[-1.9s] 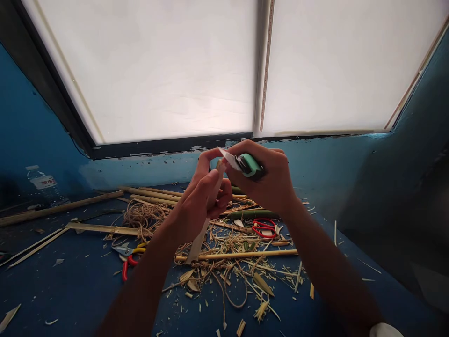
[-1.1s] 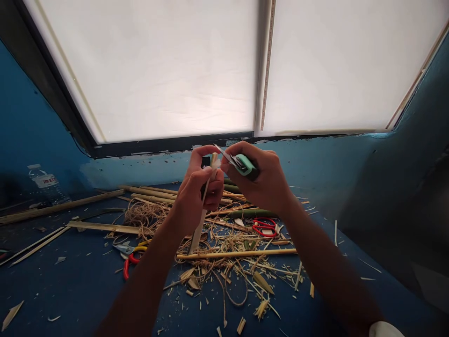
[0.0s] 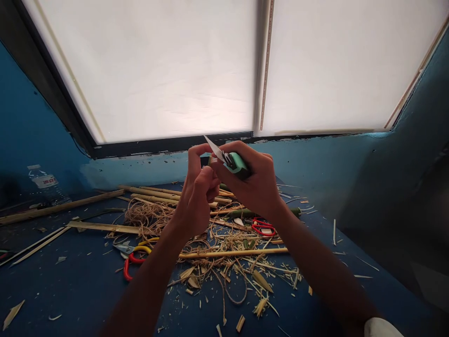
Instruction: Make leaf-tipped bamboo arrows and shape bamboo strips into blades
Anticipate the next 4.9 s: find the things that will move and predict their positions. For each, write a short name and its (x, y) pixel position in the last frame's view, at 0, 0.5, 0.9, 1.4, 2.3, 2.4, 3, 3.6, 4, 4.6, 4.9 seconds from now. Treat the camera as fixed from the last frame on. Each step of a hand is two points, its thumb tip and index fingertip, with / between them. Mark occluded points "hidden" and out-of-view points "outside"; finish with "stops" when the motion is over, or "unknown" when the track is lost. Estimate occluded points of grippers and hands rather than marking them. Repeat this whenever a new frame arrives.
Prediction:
flat pale bamboo strip: (208, 192) (203, 196) (205, 191) (189, 178) (182, 191) (184, 198) (192, 209) (193, 209) (190, 216) (199, 216) (204, 180)
green and black utility knife: (233, 162) (230, 164) (228, 167) (226, 168) (244, 148) (245, 147) (248, 147) (266, 144) (259, 150) (258, 155) (251, 157)
thin curled bamboo shaving: hidden hidden (205, 169) (197, 168) (220, 162) (221, 159) (229, 153) (229, 165) hidden hidden hidden
left hand: (214, 163)/(216, 156) (210, 164)/(210, 163) (196, 154)/(199, 156) (171, 138)/(178, 148) (165, 138)/(183, 144) (173, 138)/(192, 147) (188, 145)/(208, 161) (179, 144)/(203, 161) (181, 152)/(209, 167) (205, 160)/(223, 178) (217, 169)/(228, 179)
right hand: (216, 171)/(217, 163) (218, 173)/(214, 164) (215, 176)/(212, 167) (218, 179)/(211, 170) (233, 151)/(233, 157) (233, 150)/(234, 158) (231, 150)/(232, 158) (236, 151)/(234, 163) (224, 161)/(227, 161) (220, 167)/(224, 172) (228, 160)/(232, 163)

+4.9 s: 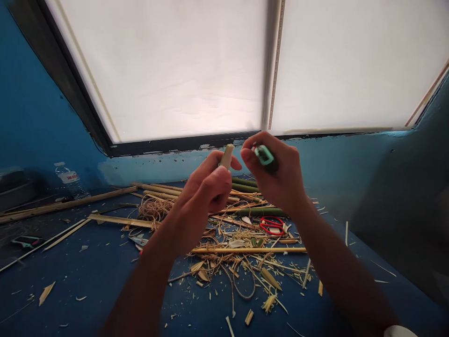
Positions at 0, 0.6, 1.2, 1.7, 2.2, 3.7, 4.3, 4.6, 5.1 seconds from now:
flat pale bamboo strip: (219, 176) (222, 170) (222, 166) (212, 205) (218, 192) (226, 175) (219, 170) (225, 177) (218, 174)
green and black utility knife: (263, 154) (241, 166) (234, 162) (229, 174) (270, 151) (243, 167) (262, 148) (246, 168) (237, 165)
left hand: (232, 166)/(241, 175) (241, 175)/(232, 181) (234, 160)/(224, 179) (229, 164)/(224, 181) (227, 162)/(226, 174) (240, 172)/(230, 176) (241, 168)/(224, 175) (252, 178)/(236, 181) (232, 164)/(226, 183)
right hand: (241, 157)/(245, 160) (237, 169)/(245, 170) (242, 166)/(242, 167) (236, 177)/(236, 177) (266, 154)/(270, 160) (236, 160)/(244, 168) (254, 151)/(260, 156) (243, 172)/(249, 170) (235, 162)/(241, 166)

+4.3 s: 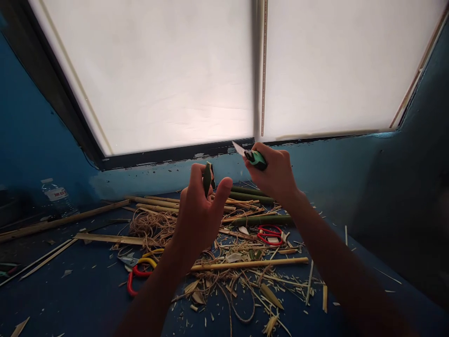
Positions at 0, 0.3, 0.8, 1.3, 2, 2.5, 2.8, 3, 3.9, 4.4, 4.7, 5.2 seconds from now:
flat pale bamboo strip: (208, 183) (214, 190) (209, 187) (211, 177) (210, 182) (205, 183) (204, 181) (206, 192) (211, 186) (205, 193) (202, 190) (208, 187)
green and black utility knife: (253, 157) (237, 178) (229, 175) (247, 163) (225, 179) (221, 178) (219, 178) (233, 162) (232, 182) (224, 181) (220, 179) (238, 170)
left hand: (231, 179)/(215, 187) (241, 191)/(226, 194) (222, 176)/(217, 196) (214, 172)/(223, 181) (219, 179)/(221, 188) (212, 173)/(215, 191) (211, 174)/(213, 193) (220, 178)/(216, 193) (237, 187)/(224, 202) (221, 176)/(211, 202) (215, 175)/(213, 197) (217, 174)/(219, 182)
right hand: (245, 161)/(252, 165) (235, 183)/(240, 181) (226, 172)/(233, 176) (240, 167)/(248, 169) (225, 180)/(233, 181) (226, 182)/(229, 180) (223, 184)/(227, 183) (235, 171)/(237, 172) (230, 187)/(238, 185) (218, 175)/(229, 182) (217, 173)/(227, 183) (235, 174)/(243, 174)

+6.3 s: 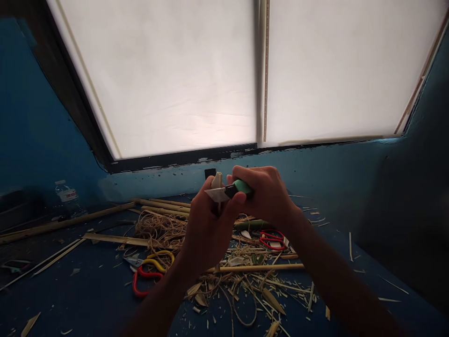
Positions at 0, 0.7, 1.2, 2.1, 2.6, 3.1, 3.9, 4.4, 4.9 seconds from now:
flat pale bamboo strip: (216, 192) (208, 191) (214, 193) (211, 206) (221, 196) (214, 188) (216, 194) (209, 206) (217, 195)
green and black utility knife: (237, 188) (249, 161) (237, 182) (226, 182) (260, 164) (245, 182) (237, 184) (226, 181) (279, 150)
left hand: (244, 193)/(228, 204) (224, 179)/(215, 192) (238, 186)/(221, 198) (223, 177)/(219, 193) (242, 189)/(230, 201) (225, 183)/(230, 194) (234, 184)/(222, 200) (222, 176)/(216, 196) (235, 186)/(231, 194)
right hand: (229, 192)/(242, 191) (241, 165)/(251, 171) (236, 182)/(242, 184) (231, 186)/(235, 188) (257, 166)/(268, 173) (247, 181)/(254, 180) (239, 180)/(244, 182) (232, 179)/(236, 179) (269, 152)/(282, 162)

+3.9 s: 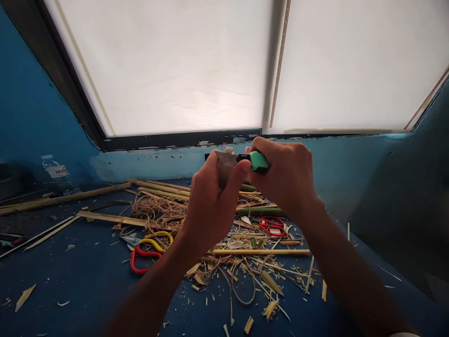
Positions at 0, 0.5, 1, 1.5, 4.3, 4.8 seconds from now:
flat pale bamboo strip: (224, 173) (213, 187) (225, 175) (226, 177) (163, 188) (170, 184)
green and black utility knife: (253, 161) (235, 161) (301, 126) (269, 161) (241, 248) (241, 248)
left hand: (247, 162)/(231, 181) (230, 155)/(221, 177) (246, 165)/(240, 176) (260, 173)/(239, 180) (183, 139)/(186, 161) (191, 169)/(194, 161)
right hand: (249, 161)/(254, 163) (238, 161)/(242, 162) (283, 132)/(296, 145) (258, 170)/(264, 166) unknown

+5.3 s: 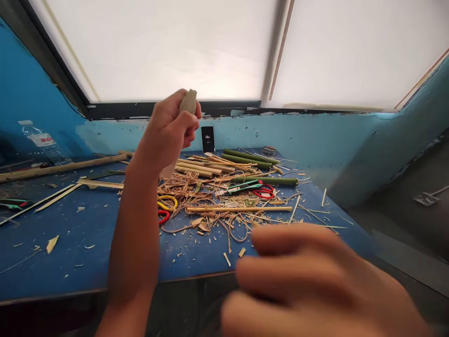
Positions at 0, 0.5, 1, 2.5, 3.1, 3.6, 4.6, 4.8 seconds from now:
flat pale bamboo strip: (179, 134) (201, 167) (208, 215) (207, 215) stops
green and black utility knife: (242, 187) (237, 188) (250, 176) (227, 190) (226, 196) (226, 193) (227, 190) (231, 189)
left hand: (194, 123)/(198, 119) (210, 133)/(213, 136) (214, 185)/(215, 190) (220, 191)/(215, 202) (224, 202)/(213, 207) (222, 195)/(214, 204) (221, 202)/(209, 212) (218, 202)/(207, 209)

